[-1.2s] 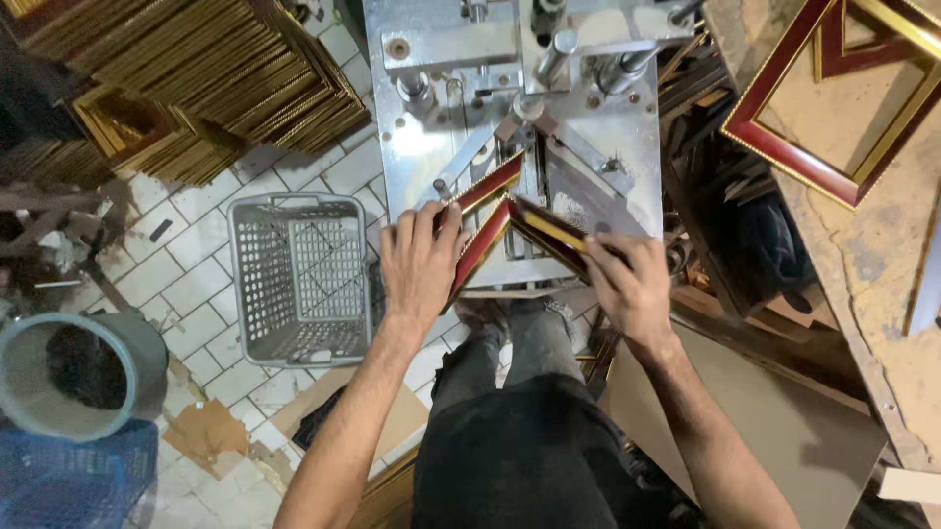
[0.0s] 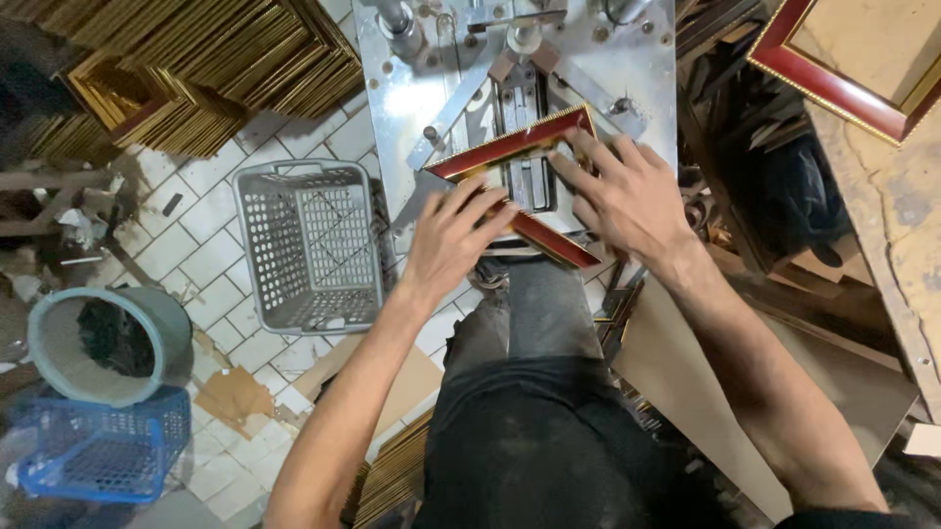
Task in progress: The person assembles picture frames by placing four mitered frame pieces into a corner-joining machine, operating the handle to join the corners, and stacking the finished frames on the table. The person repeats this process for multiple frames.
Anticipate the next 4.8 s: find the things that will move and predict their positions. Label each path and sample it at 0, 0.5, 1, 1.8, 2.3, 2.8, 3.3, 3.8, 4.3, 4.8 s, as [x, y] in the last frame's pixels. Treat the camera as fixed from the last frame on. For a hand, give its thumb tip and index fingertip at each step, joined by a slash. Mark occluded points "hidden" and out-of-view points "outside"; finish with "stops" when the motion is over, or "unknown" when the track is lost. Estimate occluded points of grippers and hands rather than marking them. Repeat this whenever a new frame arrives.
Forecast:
red and gold picture frame: [522, 188] [527, 180] [528, 179] [529, 176] [533, 173] [540, 227] [835, 39] outside outside outside
red and gold picture frame: [868, 32] [868, 32] [868, 32] [868, 32] [868, 32] [868, 32] [868, 32] outside outside outside
left hand: [500, 234]/[506, 210] [484, 151]/[474, 134] [478, 140]/[466, 104] [472, 167]/[458, 145] [485, 130]/[467, 106] [463, 178]/[447, 176] [497, 164]/[489, 148] [477, 177]/[477, 162] [477, 172]/[479, 159] [486, 160]/[486, 147]
right hand: [584, 201]/[562, 159] [564, 132]/[572, 115] [564, 151]/[562, 107] [594, 156]/[620, 166] [589, 132]/[614, 152] [517, 310]/[539, 283] [783, 153]/[791, 88] outside outside [882, 3]/outside

